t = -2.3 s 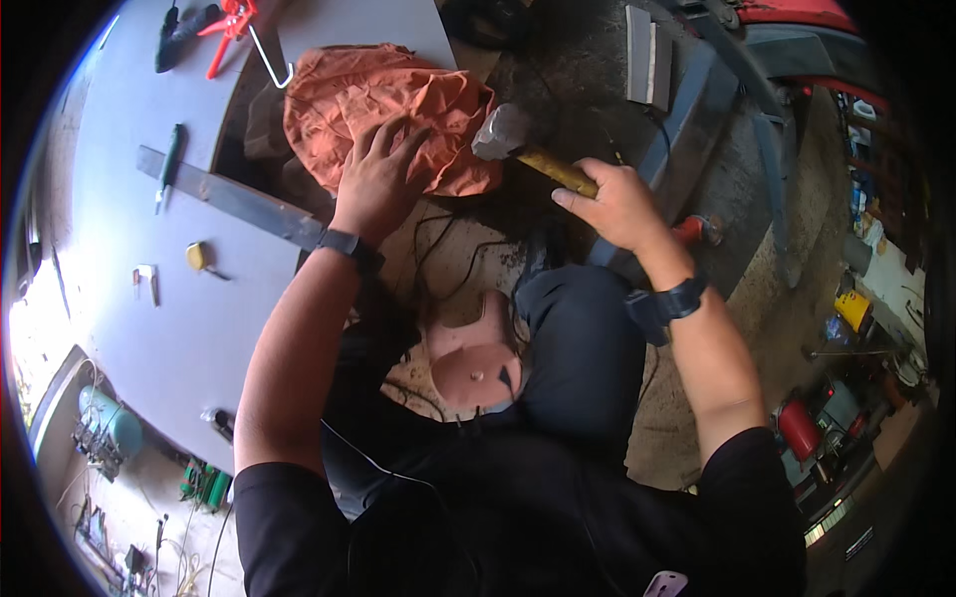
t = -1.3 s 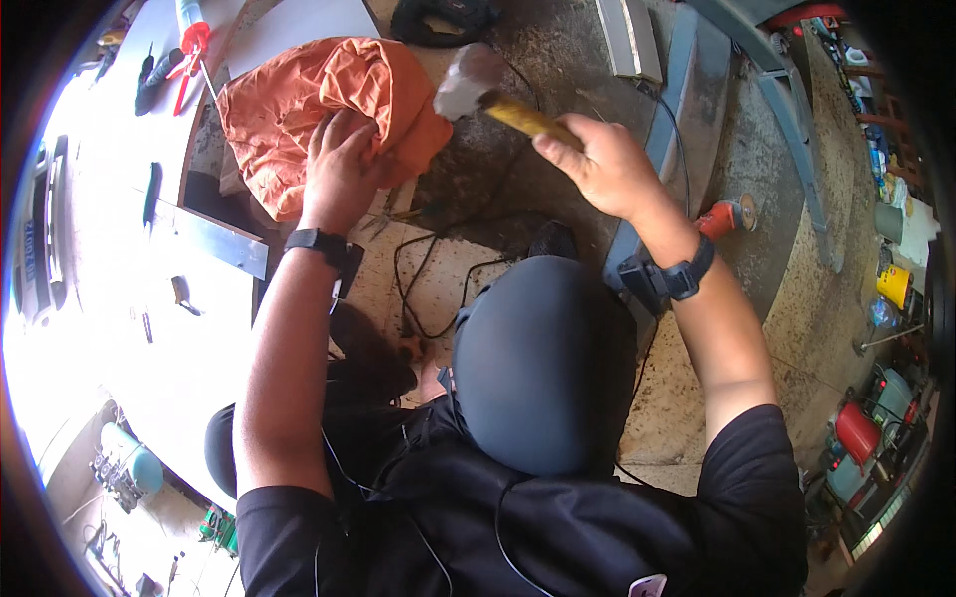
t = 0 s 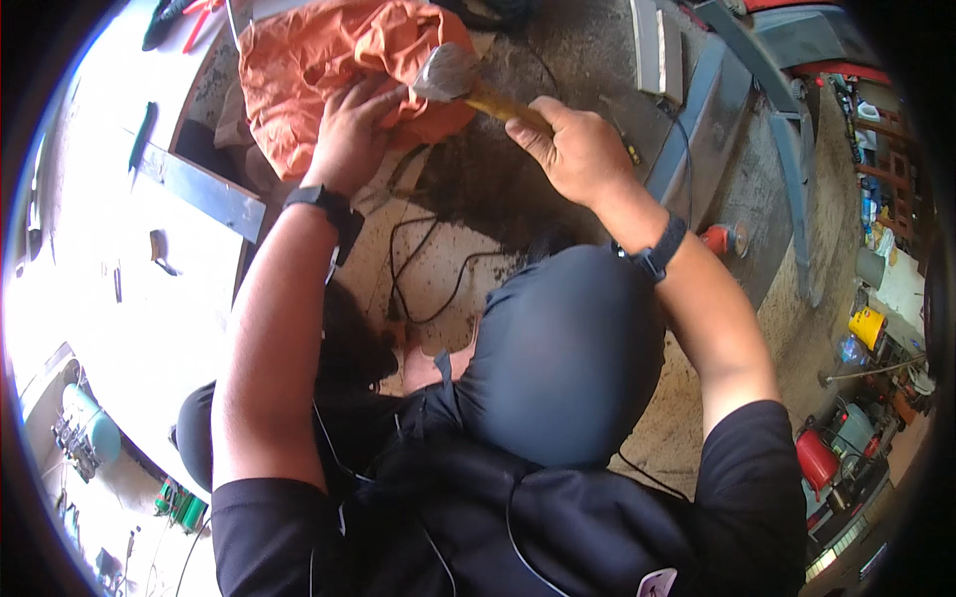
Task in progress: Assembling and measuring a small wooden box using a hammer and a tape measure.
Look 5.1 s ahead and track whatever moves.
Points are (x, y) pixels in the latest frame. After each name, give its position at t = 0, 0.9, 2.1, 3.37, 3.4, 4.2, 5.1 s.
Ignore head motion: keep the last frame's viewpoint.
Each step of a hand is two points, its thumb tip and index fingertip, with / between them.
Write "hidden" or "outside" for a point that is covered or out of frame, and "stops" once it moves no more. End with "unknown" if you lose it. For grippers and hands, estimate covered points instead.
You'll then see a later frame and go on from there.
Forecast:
yellow-handled hammer: (485, 99) (454, 113) (448, 115) (446, 112) (448, 114) (421, 130) (399, 141)
orange cloth: (347, 78) (360, 80) (355, 86) (325, 105) (329, 104) (331, 109) (326, 113)
left hand: (378, 124)/(404, 88) (399, 134)/(392, 82) (382, 135)/(385, 90) (349, 128)/(357, 97) (348, 123)/(357, 93) (351, 139)/(358, 106) (348, 142)/(354, 104)
right hand: (507, 132)/(535, 130) (482, 132)/(517, 131) (477, 134)/(517, 133) (492, 129)/(527, 126) (489, 133)/(526, 128) (459, 141)/(498, 123) (439, 152)/(481, 135)

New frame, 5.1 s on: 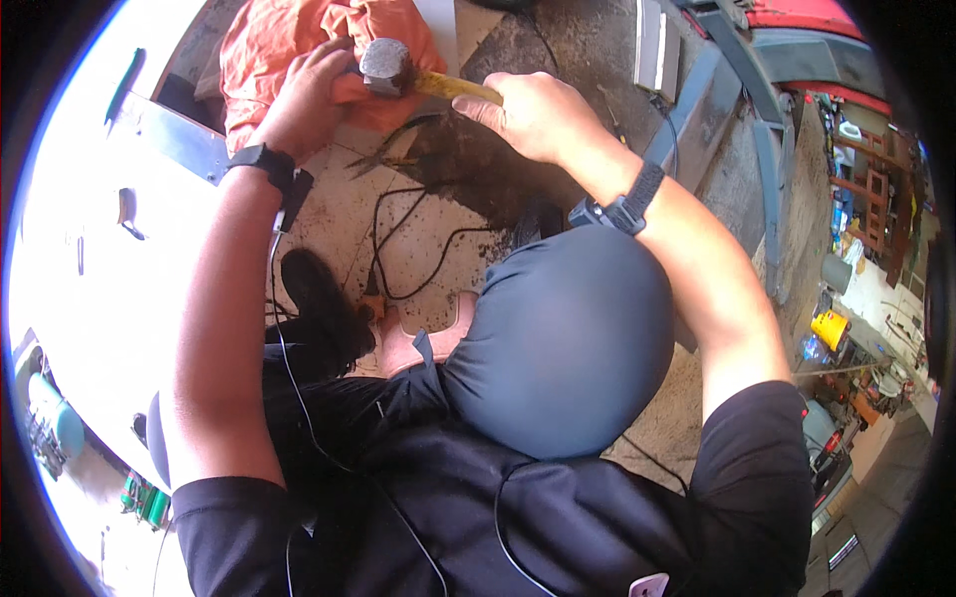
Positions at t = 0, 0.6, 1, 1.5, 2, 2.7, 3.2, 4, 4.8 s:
yellow-handled hammer: (430, 84) (451, 73) (549, 93) (570, 136) (559, 155) (571, 162) stops
orange cloth: (321, 63) (313, 64) (329, 61) (376, 248) (380, 261) stops
open wooden box: (438, 27) (438, 27) (438, 27) (438, 27) outside (425, 24) (414, 18) stops
left hand: (347, 92)/(360, 52) (340, 91)/(353, 46) (332, 101)/(350, 60) (388, 294)/(398, 252) (408, 40)/outside (290, 46)/outside (316, 79)/(301, 36) (309, 32)/(295, 6) (487, 227)/(486, 160)
right hand: (456, 107)/(495, 97) (467, 107)/(500, 104) (556, 125)/(560, 135) (573, 166)/(588, 159) (562, 185)/(576, 174) (555, 17)/(514, 32) (511, 58)/(490, 50) (622, 102)/(592, 54) (476, 217)/(418, 197)

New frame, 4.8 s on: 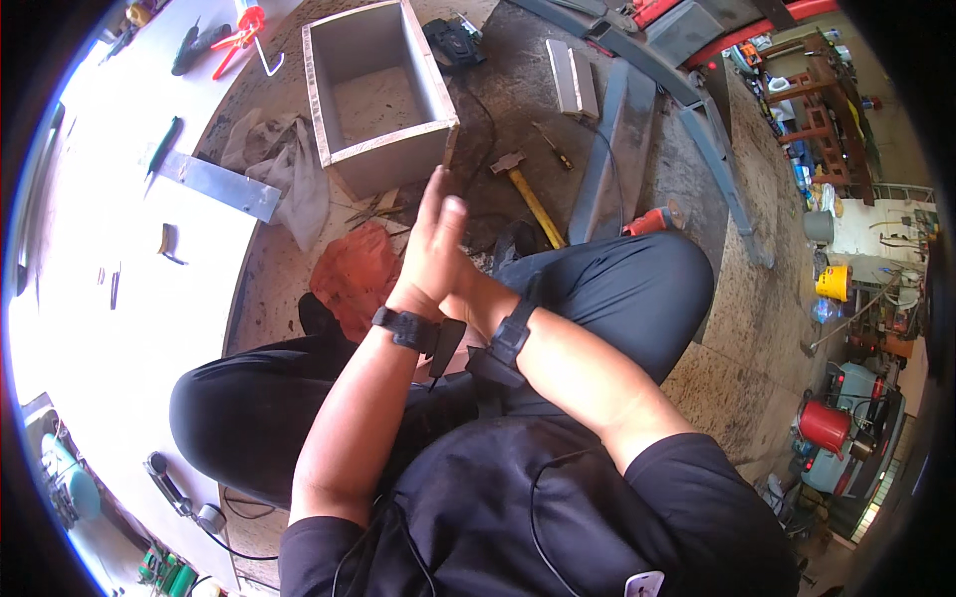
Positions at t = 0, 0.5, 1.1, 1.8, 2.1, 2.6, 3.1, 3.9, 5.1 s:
open wooden box: (379, 99) (379, 99) (385, 91) (373, 119) (374, 122) (375, 120) (375, 121) (375, 121) (373, 139)
left hand: (447, 199)/(444, 170) (351, 198)/(320, 190) (341, 176)/(333, 162) (325, 217)/(316, 202) (332, 211)/(320, 199) (334, 215)/(321, 201) (333, 215)/(320, 203) (326, 220)/(311, 200) (311, 211)/(288, 188)
right hand: (446, 214)/(405, 221) (497, 117)/(486, 127) (483, 115)/(477, 129) (471, 158)/(460, 170) (470, 157)/(462, 169) (470, 157)/(462, 171) (463, 158)/(456, 171) (478, 181)/(449, 162) (455, 199)/(447, 199)

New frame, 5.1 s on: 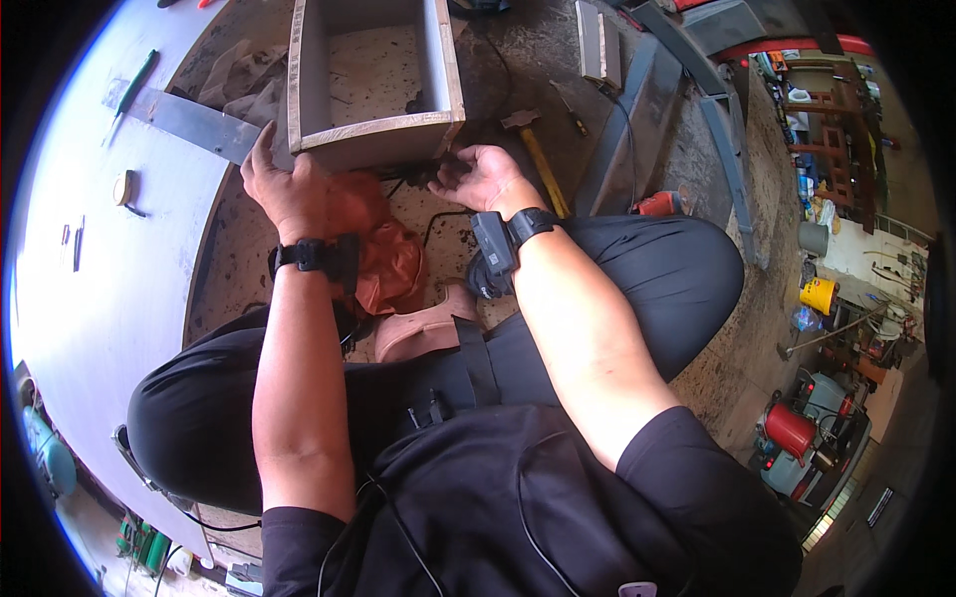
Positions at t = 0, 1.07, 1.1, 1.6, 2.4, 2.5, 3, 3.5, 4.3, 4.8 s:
open wooden box: (375, 75) (380, 65) (381, 64) (383, 64) (389, 47) (371, 49) (360, 59) (358, 70) stops
left hand: (293, 154)/(269, 126) (364, 168)/(370, 118) (363, 168)/(370, 118) (362, 164)/(372, 116) (330, 120)/(339, 94) (319, 162)/(324, 142) (312, 163)/(315, 149) (312, 168)/(320, 146) (318, 170)/(321, 156) (320, 164)/(322, 154)
right hand: (458, 151)/(449, 151) (465, 134)/(458, 129) (466, 134)/(457, 128) (483, 147)/(474, 143) (506, 120)/(466, 80) (494, 123)/(451, 85) (474, 107)/(440, 106) (450, 121)/(456, 130) (437, 143)/(443, 149) (469, 117)/(480, 129)

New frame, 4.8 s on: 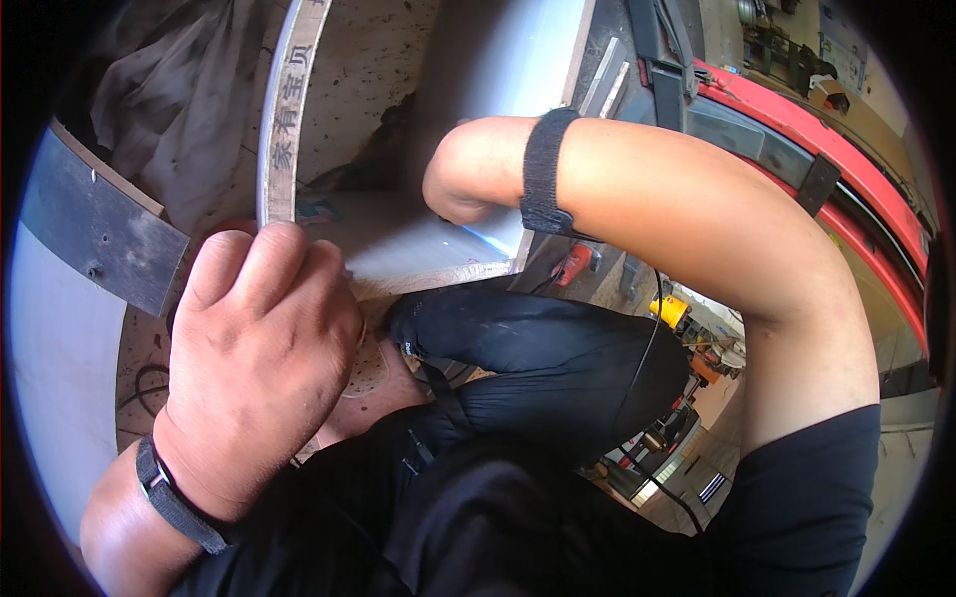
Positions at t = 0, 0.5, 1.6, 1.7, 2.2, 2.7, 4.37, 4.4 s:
open wooden box: (411, 127) (413, 138) (400, 133) (394, 133) (396, 140) (407, 142) (398, 161) (401, 161)
left hand: (321, 330)/(322, 309) (325, 322)/(321, 298) (312, 340)/(321, 300) (311, 338)/(316, 296) (316, 344)/(336, 289) (309, 335)/(317, 299) (253, 344)/(237, 306) (259, 337)/(245, 299)
right hand: (482, 194)/(478, 200) (543, 223)/(521, 233) (391, 178)/(392, 174) (384, 177)/(383, 173) (389, 186)/(385, 182) (427, 187)/(424, 183) (303, 221)/(307, 232) (310, 221)/(315, 232)

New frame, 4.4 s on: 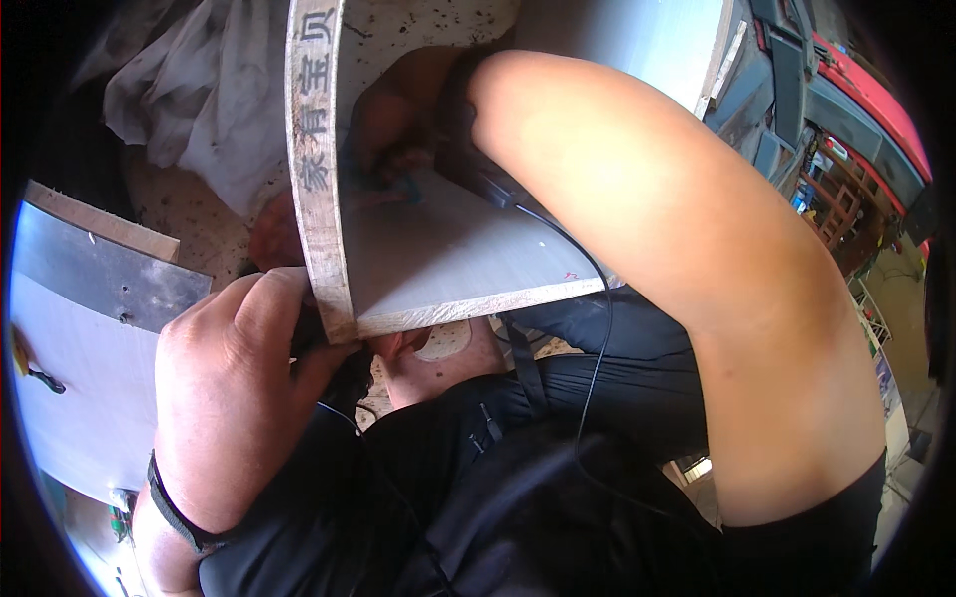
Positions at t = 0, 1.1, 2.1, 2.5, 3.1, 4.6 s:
open wooden box: (478, 149) (442, 148) (464, 152) (468, 144) (443, 148) (480, 133)
left hand: (316, 343)/(296, 307) (302, 351)/(273, 328) (317, 345)/(283, 322) (305, 341)/(277, 318) (305, 350)/(276, 318) (313, 350)/(285, 325)
right hand: (384, 185)/(390, 196) (370, 186)/(391, 195) (376, 235)/(388, 261) (403, 380)/(424, 403) (666, 428)/(606, 305) (368, 150)/(370, 151)

